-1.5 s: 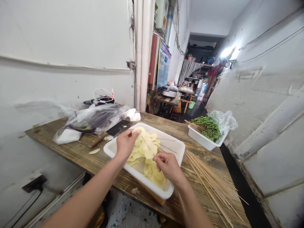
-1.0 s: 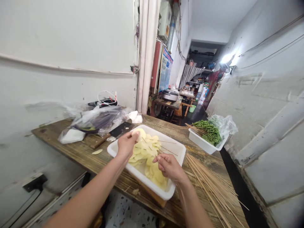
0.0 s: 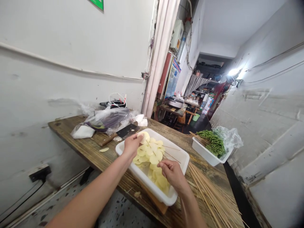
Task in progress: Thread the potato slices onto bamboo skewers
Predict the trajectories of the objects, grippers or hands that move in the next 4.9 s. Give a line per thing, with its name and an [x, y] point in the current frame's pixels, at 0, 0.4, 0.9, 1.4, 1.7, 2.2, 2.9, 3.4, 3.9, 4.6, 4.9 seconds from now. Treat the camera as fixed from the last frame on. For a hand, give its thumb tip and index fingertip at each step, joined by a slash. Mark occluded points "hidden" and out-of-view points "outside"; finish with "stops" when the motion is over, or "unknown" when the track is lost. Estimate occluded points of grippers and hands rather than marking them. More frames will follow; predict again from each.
bamboo skewer with potato slices: [152, 151] [153, 152] [154, 151] [154, 150] [155, 150] [156, 150] [157, 145] [154, 149] [155, 149] [154, 143] [154, 142]
left hand: [145, 134]/[144, 135] [143, 138]/[142, 136] [144, 139]/[143, 138] [147, 137]/[145, 140] [149, 138]/[147, 142] [148, 137]/[148, 138] [148, 136]/[149, 135] [145, 135]/[147, 134] [146, 136]/[148, 136] [137, 136]/[136, 133] [137, 137]/[136, 134]
right hand: [160, 163]/[158, 169] [161, 163]/[157, 168] [161, 162]/[157, 168] [161, 161]/[158, 167] [161, 161]/[158, 167] [161, 162]/[158, 167] [163, 157]/[160, 163] [162, 159]/[160, 166] [162, 160]/[160, 167] [163, 150]/[163, 155] [163, 150]/[162, 153]

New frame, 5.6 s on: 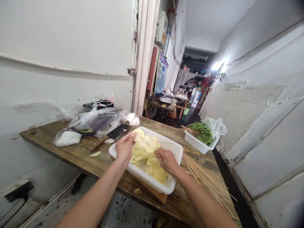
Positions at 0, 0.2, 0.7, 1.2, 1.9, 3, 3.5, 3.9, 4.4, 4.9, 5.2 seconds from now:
bamboo skewer with potato slices: [147, 144] [147, 145] [147, 145] [146, 144] [142, 137] [142, 141] [147, 140] [151, 140] stops
bamboo skewer: hidden hidden hidden hidden hidden hidden hidden hidden [197, 173] [200, 171] [202, 169]
left hand: [135, 134]/[134, 131] [136, 134]/[135, 132] [137, 134]/[136, 132] [134, 134]/[133, 132] [144, 139]/[144, 138] [140, 137]/[144, 134] [133, 137]/[130, 134] [153, 150]/[153, 148] [160, 176]/[162, 171] [164, 167]/[161, 171] [167, 169]/[167, 165]
right hand: [157, 153]/[155, 158] [156, 152]/[154, 159] [156, 153]/[155, 159] [158, 154]/[157, 156] [150, 150]/[147, 154] [151, 153]/[147, 157] [159, 145]/[159, 151] [169, 146]/[168, 144] [200, 182]/[200, 184] [208, 178]/[206, 179] [204, 177]/[200, 171]

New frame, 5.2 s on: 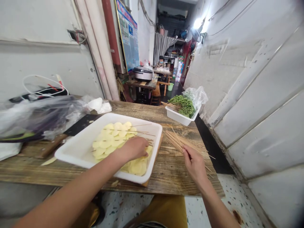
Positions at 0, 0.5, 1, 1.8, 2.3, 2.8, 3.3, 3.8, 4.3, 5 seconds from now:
bamboo skewer: [182, 144] [168, 155] [150, 155] [138, 156] [138, 158] [138, 155] [139, 154] [142, 153] [140, 153] [134, 150]
potato slice: hidden [147, 150] [131, 133] [111, 132] [115, 130] [114, 128] [115, 126] [116, 126] [116, 127] [118, 138]
left hand: [146, 153]/[146, 149] [144, 155]/[145, 153] [133, 134]/[132, 135] [115, 125]/[114, 126] [117, 126]/[118, 128] [115, 127]/[114, 130] [114, 126]/[116, 129] [113, 128]/[113, 131] [114, 127]/[112, 129] [115, 130]/[113, 134]
right hand: [184, 151]/[181, 146] [171, 159]/[166, 155] [152, 161]/[147, 157] [133, 150]/[125, 148] [133, 148]/[123, 148] [133, 148]/[126, 144] [133, 147]/[126, 143] [131, 148]/[126, 146] [130, 146]/[127, 147] [127, 146]/[125, 151]

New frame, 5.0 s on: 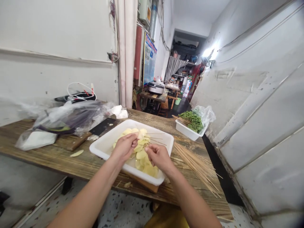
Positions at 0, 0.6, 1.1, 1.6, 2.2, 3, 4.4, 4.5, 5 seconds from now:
bamboo skewer: [152, 155] [164, 134] [163, 136] [164, 139] [160, 157] [158, 157] [161, 153] [161, 153] [158, 141]
potato slice: [141, 141] [163, 129] [162, 131] [163, 135] [158, 155] [156, 153] [159, 150] [159, 149] [156, 139]
potato slice: hidden hidden hidden [157, 150] [146, 129] [145, 130] [146, 131] [146, 131] [153, 133]
left hand: [141, 134]/[137, 137] [156, 153]/[156, 155] [160, 160]/[159, 160] [159, 148]/[158, 152] [147, 130]/[145, 130] [145, 130]/[145, 132] [145, 132]/[143, 132] [146, 132]/[143, 133] [148, 131]/[148, 134]
right hand: [148, 149]/[145, 154] [165, 142]/[161, 142] [164, 143]/[159, 143] [165, 147]/[161, 149] [164, 168]/[157, 169] [163, 166]/[157, 164] [168, 162]/[162, 158] [167, 161]/[162, 158] [162, 151]/[156, 152]

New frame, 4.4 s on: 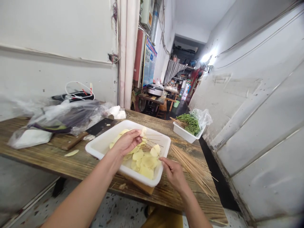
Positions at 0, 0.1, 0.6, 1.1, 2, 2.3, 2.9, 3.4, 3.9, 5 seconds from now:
bamboo skewer: [158, 154] [158, 154] [154, 142] [152, 141] [164, 139] [165, 139] [163, 139] [164, 139] [163, 138] [160, 160]
potato slice: [155, 151] [155, 150] [153, 140] [151, 138] [163, 137] [164, 137] [163, 136] [163, 137] [162, 137] [161, 163]
potato slice: [143, 132] [143, 132] [150, 134] [148, 132] [162, 129] [163, 130] [162, 130] [162, 129] [161, 129] [157, 155]
potato slice: hidden hidden hidden hidden hidden [150, 155] [150, 153] [149, 154] [149, 156] [144, 138]
left hand: [142, 132]/[140, 133] [143, 133]/[140, 133] [145, 132]/[145, 135] [152, 138]/[154, 136] [149, 164]/[148, 165] [151, 158]/[156, 156] [155, 154]/[155, 153] [154, 151]/[147, 154] [153, 153]/[151, 155] [147, 137]/[144, 136]
right hand: [164, 163]/[158, 159] [163, 162]/[158, 159] [158, 152]/[153, 152] [154, 151]/[149, 153] [166, 147]/[160, 149] [167, 147]/[161, 149] [165, 146]/[160, 148] [165, 147]/[160, 149] [165, 147]/[160, 148] [170, 175]/[164, 178]

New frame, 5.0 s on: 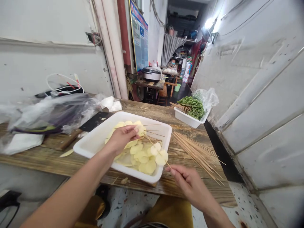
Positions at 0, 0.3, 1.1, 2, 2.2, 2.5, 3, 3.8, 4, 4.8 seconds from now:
bamboo skewer: [160, 155] [159, 154] [157, 153] [155, 150] [155, 149] [151, 152] [153, 148] [152, 150] stops
potato slice: [161, 158] [161, 158] [158, 156] [157, 153] [156, 151] [151, 153] [153, 151] [154, 154] stops
potato slice: [156, 149] [155, 150] [153, 148] [152, 145] [150, 143] [148, 142] [149, 142] [148, 143] [149, 145] [147, 147]
left hand: [142, 130]/[141, 128] [141, 130]/[141, 128] [140, 129]/[140, 130] [141, 129]/[140, 129] [142, 130]/[141, 129] [142, 130]/[144, 130] [139, 127]/[137, 128] [140, 129]/[140, 129] [139, 128]/[137, 129] [136, 131]/[134, 131]
right hand: [172, 171]/[165, 174] [170, 171]/[164, 175] [167, 169]/[161, 174] [165, 167]/[158, 168] [163, 165]/[156, 168] [158, 164]/[151, 167] [163, 169]/[157, 162] [161, 165]/[154, 165] [162, 171]/[156, 164] [165, 171]/[158, 161]

